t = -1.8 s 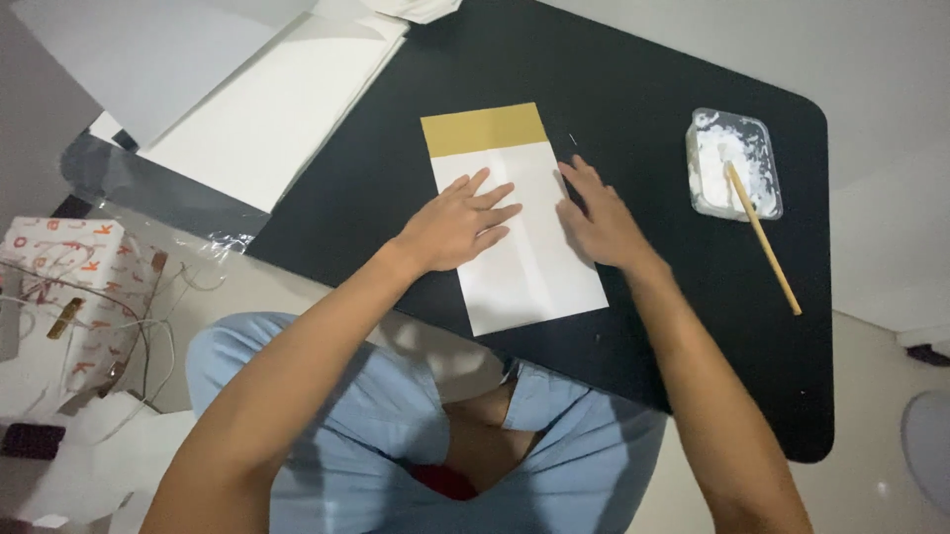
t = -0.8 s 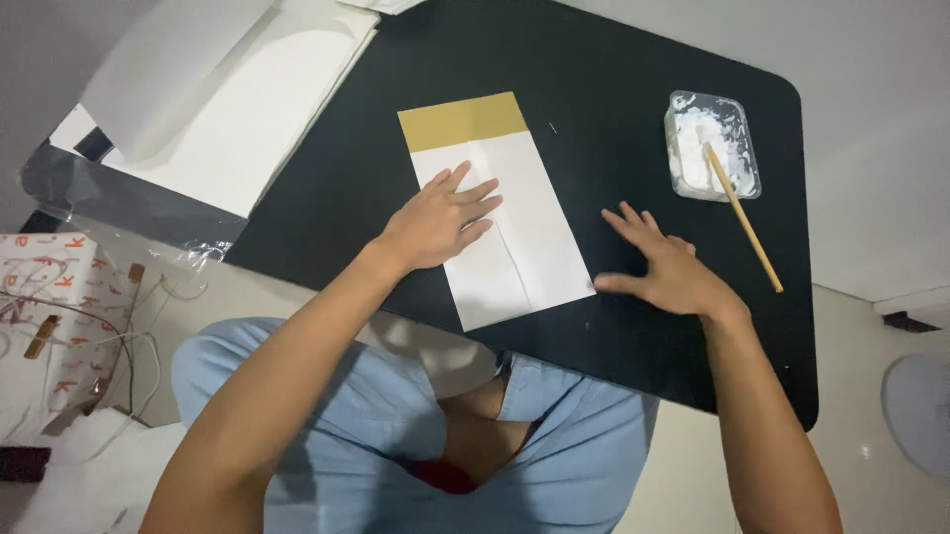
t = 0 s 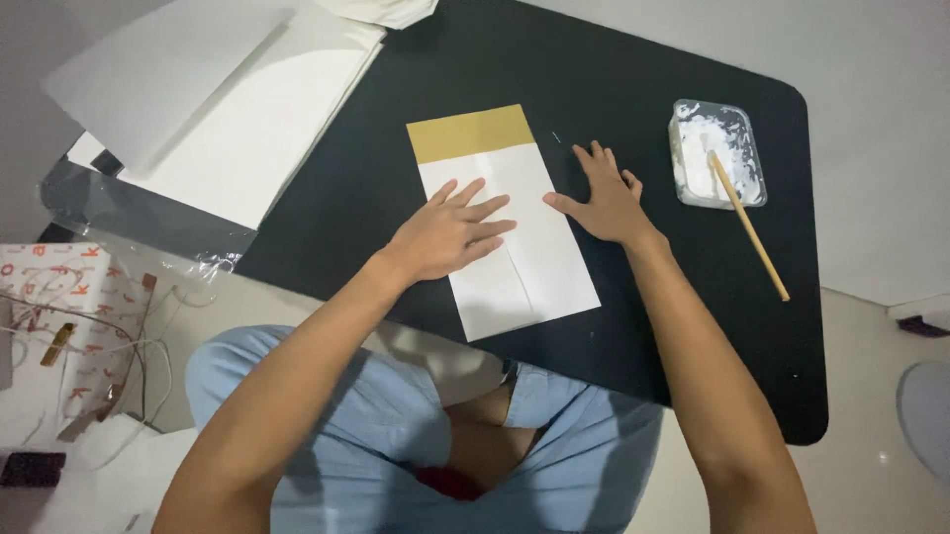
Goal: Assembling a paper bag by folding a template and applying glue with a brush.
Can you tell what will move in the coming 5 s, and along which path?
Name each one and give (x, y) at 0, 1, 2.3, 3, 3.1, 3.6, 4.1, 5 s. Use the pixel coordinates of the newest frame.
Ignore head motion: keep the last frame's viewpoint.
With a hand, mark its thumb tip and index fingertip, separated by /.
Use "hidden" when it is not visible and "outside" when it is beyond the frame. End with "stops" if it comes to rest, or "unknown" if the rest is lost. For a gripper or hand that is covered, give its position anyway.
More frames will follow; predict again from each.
white folded paper sheet: (508, 240) (515, 241) (499, 291) (536, 282) (538, 284) (540, 280) (535, 260) (513, 278)
yellow-brown bag template: (471, 133) (472, 137) (444, 183) (473, 197) (473, 195) (473, 180) (472, 165) (453, 173)
wooden glue brush: (750, 225) (750, 225) (750, 225) (750, 225) (750, 225) (750, 225) (836, 97) (882, 69)
left hand: (502, 240)/(509, 224) (506, 239)/(510, 224) (473, 264)/(489, 251) (479, 260)/(490, 245) (486, 255)/(494, 243) (509, 242)/(514, 237) (518, 219)/(516, 214) (512, 237)/(499, 236)
right hand: (544, 193)/(577, 151) (586, 292)/(595, 218) (536, 347)/(499, 251) (654, 284)/(674, 273) (654, 290)/(677, 269) (746, 243)/(789, 222) (800, 111)/(800, 113) (831, 93)/(830, 96)

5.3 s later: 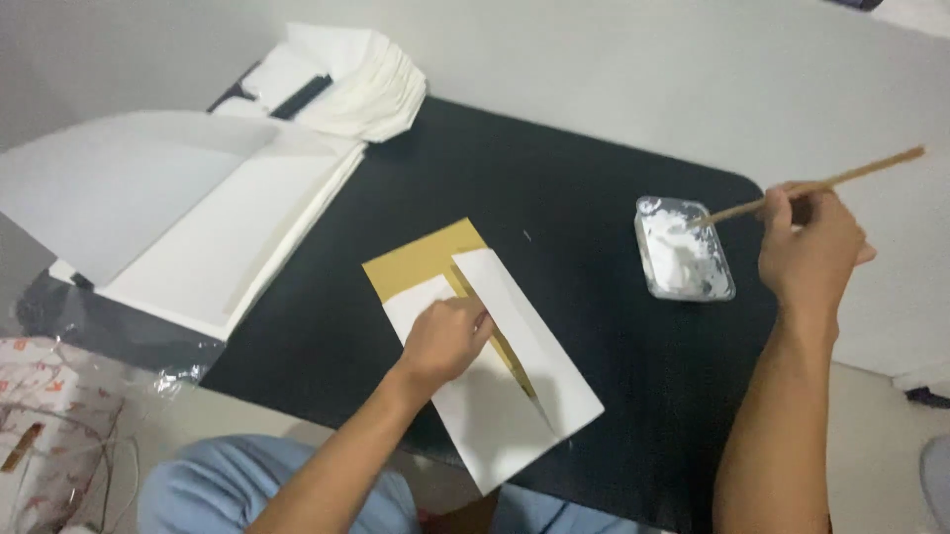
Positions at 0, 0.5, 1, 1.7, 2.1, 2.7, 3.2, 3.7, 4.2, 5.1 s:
yellow-brown bag template: (433, 260) (454, 255) (436, 256) (437, 266) (441, 269) (455, 279) (458, 267) (453, 271) (446, 284) (435, 282)
wooden glue brush: (805, 188) (795, 203) (785, 204) (773, 216) (761, 207) (758, 219) (739, 215) (760, 215) (818, 222) (817, 229)
left hand: (484, 320)/(478, 326) (487, 331)/(494, 326) (484, 338)/(495, 326) (500, 335)/(506, 329) (498, 337)/(496, 336) (516, 334)/(539, 315) (517, 322)/(523, 310) (526, 310)/(518, 306) (542, 317)/(534, 294) (526, 292)/(530, 284)
right hand: (774, 195)/(774, 199) (769, 209)/(768, 209) (760, 209)/(761, 211) (756, 223)/(756, 225) (746, 218)/(748, 217) (740, 224)/(745, 228) (728, 217)/(732, 222) (736, 218)/(741, 222) (796, 217)/(791, 223) (805, 220)/(799, 226)

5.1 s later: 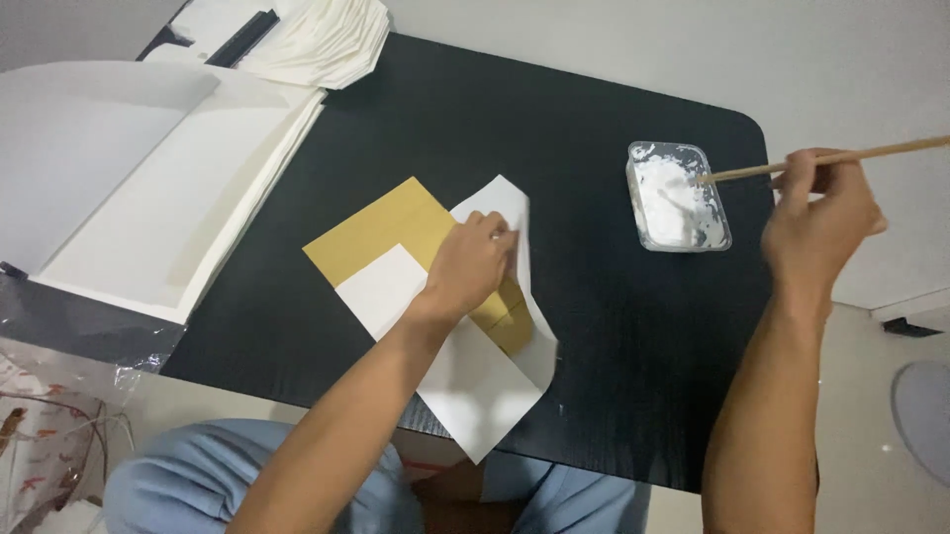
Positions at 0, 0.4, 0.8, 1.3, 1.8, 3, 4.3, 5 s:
white folded paper sheet: (463, 326) (492, 321) (488, 314) (489, 315) (490, 313) (489, 313) (487, 310) (476, 315)
wooden glue brush: (824, 160) (816, 160) (823, 160) (811, 163) (729, 159) (602, 197) (612, 197) (598, 188)
left hand: (507, 246)/(512, 238) (541, 278)/(534, 245) (531, 268)/(525, 238) stops
right hand: (802, 154)/(796, 161) (788, 156)/(779, 164) (813, 151)/(805, 158) (839, 153)/(827, 155) (724, 152)/(712, 152) (585, 195)/(578, 192) (592, 193)/(583, 192) (579, 182)/(577, 183)

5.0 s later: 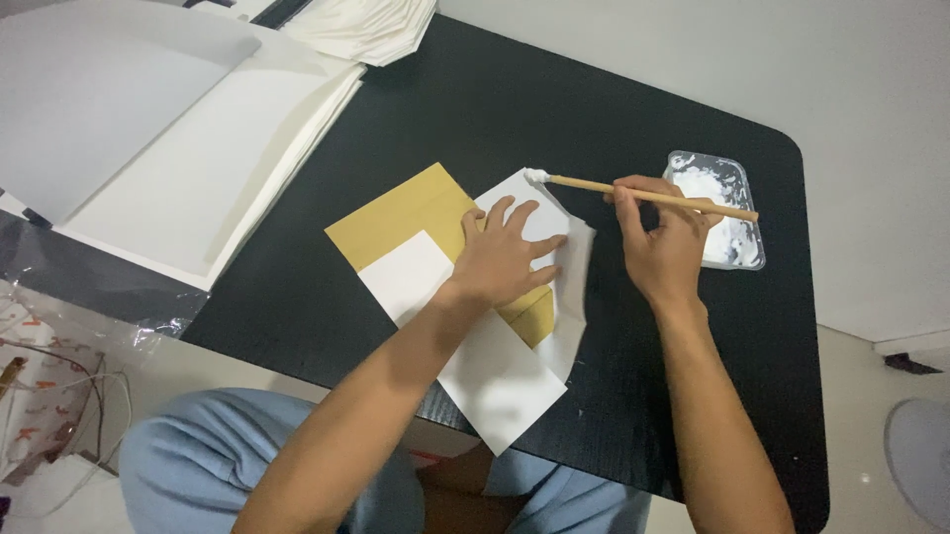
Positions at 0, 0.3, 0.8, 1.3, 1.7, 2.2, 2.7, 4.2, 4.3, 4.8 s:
wooden glue brush: (643, 194) (638, 194) (655, 196) (671, 199) (678, 202) (678, 211) (720, 213) (620, 299) (620, 298) (702, 282)
left hand: (557, 267)/(555, 243) (559, 266)/(556, 244) (559, 266)/(557, 241) (562, 267)/(559, 242) (560, 267)/(559, 244) (562, 265)/(558, 241) (554, 276)/(555, 245) (553, 273)/(555, 268) (562, 280)/(559, 275) (568, 281)/(569, 274)
right hand: (624, 186)/(621, 187) (616, 185)/(613, 186) (629, 185)/(625, 192) (644, 188)/(636, 196) (650, 193)/(642, 198) (655, 203)/(644, 207) (682, 215)/(681, 207) (607, 309)/(584, 300) (605, 309)/(587, 295) (684, 280)/(676, 264)

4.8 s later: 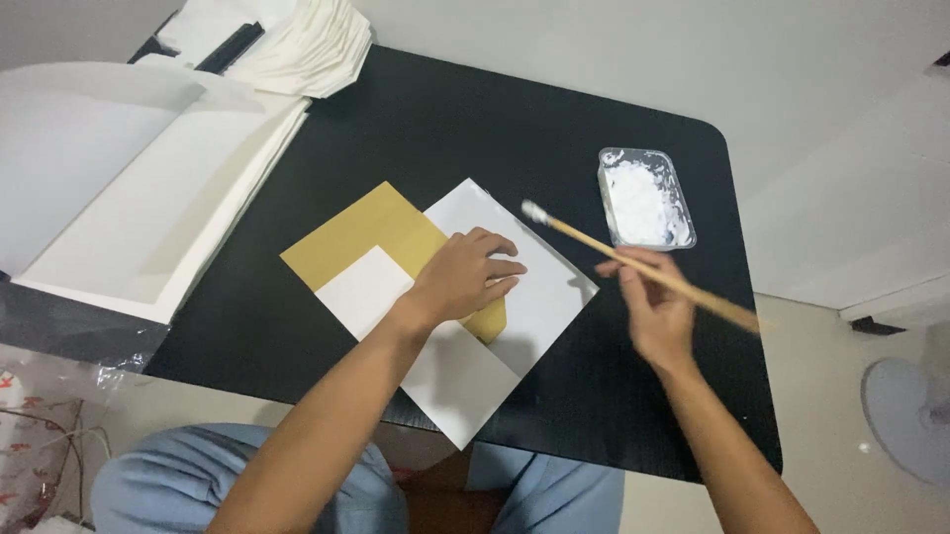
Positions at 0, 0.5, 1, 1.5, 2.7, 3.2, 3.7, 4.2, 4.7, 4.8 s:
wooden glue brush: (640, 267) (673, 245) (646, 249) (598, 282) (602, 263) (622, 257) (638, 265) (635, 266) (662, 283) (669, 288)
left hand: (518, 279)/(520, 273) (520, 277)/(523, 272) (527, 286)/(530, 278) (537, 303)/(534, 282) (520, 281)/(511, 270) (519, 269)/(519, 264) (518, 264)/(518, 256) stops
right hand: (623, 267)/(616, 252) (641, 235)/(632, 233) (613, 236)/(607, 231) (579, 272)/(564, 263) (593, 251)/(577, 235) (612, 246)/(597, 229) (606, 256)/(605, 246) (607, 264)/(604, 251) (633, 281)/(630, 268) (641, 287)/(637, 272)

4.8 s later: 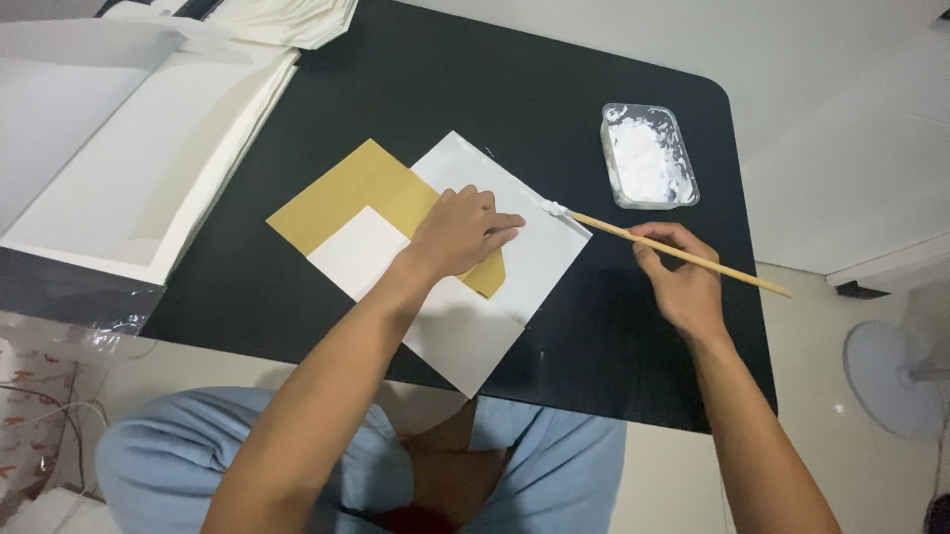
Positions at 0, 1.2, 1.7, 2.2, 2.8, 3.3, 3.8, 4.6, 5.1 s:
wooden glue brush: (667, 249) (774, 255) (665, 221) (684, 226) (746, 247) (664, 205) (706, 229) (772, 226) (661, 209)
right hand: (639, 248)/(634, 234) (727, 247)/(727, 234) (633, 218)/(624, 203) (651, 226)/(640, 217) (697, 243)/(692, 242) (628, 204)/(618, 195) (664, 229)/(655, 222) (717, 226)/(709, 214) (622, 206)/(614, 199)

